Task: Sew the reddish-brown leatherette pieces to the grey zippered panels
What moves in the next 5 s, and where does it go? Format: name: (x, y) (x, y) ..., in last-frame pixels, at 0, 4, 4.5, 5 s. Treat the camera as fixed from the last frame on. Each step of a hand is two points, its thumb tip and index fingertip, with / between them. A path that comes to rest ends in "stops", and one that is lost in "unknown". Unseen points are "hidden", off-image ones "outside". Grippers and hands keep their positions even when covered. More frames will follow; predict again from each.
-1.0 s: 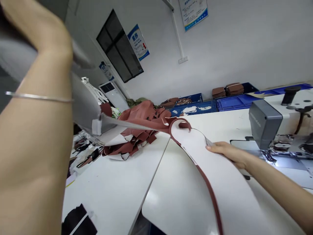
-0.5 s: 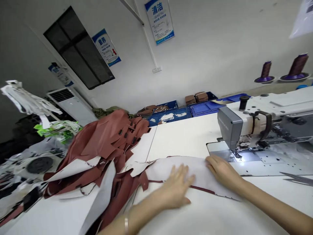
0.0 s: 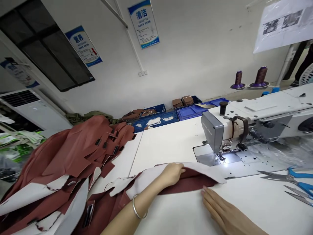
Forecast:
long reddish-brown leatherette strip: (144, 181) (137, 184) (199, 177) (204, 189)
left hand: (185, 171)/(185, 174) (211, 196)/(210, 180) (210, 201)/(209, 182) unknown

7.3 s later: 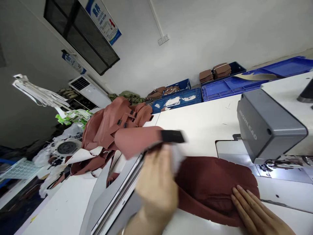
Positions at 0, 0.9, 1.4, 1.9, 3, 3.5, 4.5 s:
long reddish-brown leatherette strip: (205, 186) (207, 188) (228, 187) (250, 187) (256, 212) (257, 209) (256, 210)
grey zippered panel: (130, 186) (134, 189) (138, 189) hidden (165, 194) stops
left hand: (167, 172)/(172, 152) (180, 157)/(184, 148) (190, 163)/(195, 152) unknown

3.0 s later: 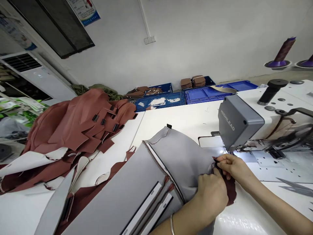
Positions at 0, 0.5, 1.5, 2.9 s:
long reddish-brown leatherette strip: (229, 189) (229, 187) (229, 187) (235, 162)
grey zippered panel: (154, 193) (154, 193) (155, 193) (175, 180)
left hand: (222, 190)/(217, 175) (228, 193)/(217, 170) (232, 195)/(218, 173) (239, 176)/(231, 164)
right hand: (220, 161)/(217, 162) (220, 161)/(221, 166) (223, 167)/(217, 167) (244, 193)/(231, 187)

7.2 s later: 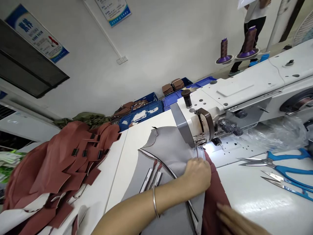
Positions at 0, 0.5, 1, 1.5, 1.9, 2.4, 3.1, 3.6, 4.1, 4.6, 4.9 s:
long reddish-brown leatherette strip: (213, 199) (205, 211) (207, 209) (210, 204) (209, 205) (211, 209) (210, 204) (211, 202) stops
grey zippered panel: (159, 180) (158, 179) (159, 178) (160, 174) (157, 179) (162, 178) (161, 178) (163, 175) stops
left hand: (204, 173)/(205, 171) (206, 174)/(204, 172) (209, 174)/(207, 177) (206, 164)/(206, 168) (200, 164)/(201, 163) (207, 168)/(207, 169) (205, 166)/(205, 163) (206, 162)/(205, 161) (204, 160)/(204, 158) stops
right hand: (232, 231)/(215, 219) (209, 201)/(200, 189) (210, 199)/(200, 187) (208, 189)/(199, 177) (212, 198)/(202, 186) (211, 195)/(200, 183) (210, 187)/(201, 178) (209, 181)/(200, 174) (208, 183)/(200, 172) (208, 179)/(200, 169) (208, 175)/(200, 169)

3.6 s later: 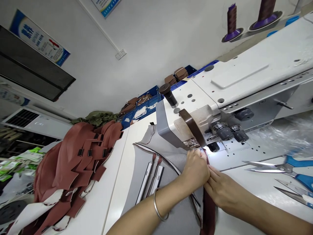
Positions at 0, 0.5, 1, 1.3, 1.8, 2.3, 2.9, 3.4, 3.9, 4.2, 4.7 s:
long reddish-brown leatherette strip: (209, 212) (208, 212) (208, 210) (208, 211) (194, 209) (216, 211) (217, 191) outside (218, 233) (215, 229) (220, 189)
grey zippered panel: (156, 180) (157, 181) (157, 179) (157, 180) (144, 209) (160, 191) (164, 190) (164, 193) (164, 186) (161, 190) (166, 202)
left hand: (205, 165)/(205, 163) (203, 163)/(203, 160) (204, 161)/(203, 159) (204, 161)/(204, 160) (188, 182)/(198, 166) (204, 195)/(206, 166) (213, 197)/(207, 166) (219, 196)/(208, 165) (215, 182)/(207, 159) (210, 178)/(205, 161) unknown
right hand: (208, 188)/(198, 178) (207, 188)/(198, 177) (207, 184)/(198, 173) (206, 181)/(198, 173) outside/(189, 225) outside/(216, 227) (217, 225)/(206, 213) (218, 222)/(212, 217) (217, 206)/(210, 203) (215, 203)/(205, 192) (223, 230)/(207, 208)

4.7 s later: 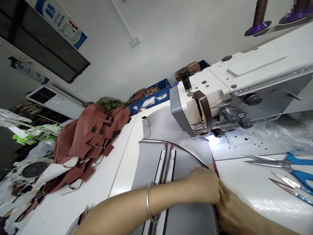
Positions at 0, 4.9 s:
long reddish-brown leatherette strip: (216, 173) (210, 161)
grey zippered panel: (166, 176) (172, 178)
right hand: (213, 204)/(201, 186) (208, 196)/(203, 181)

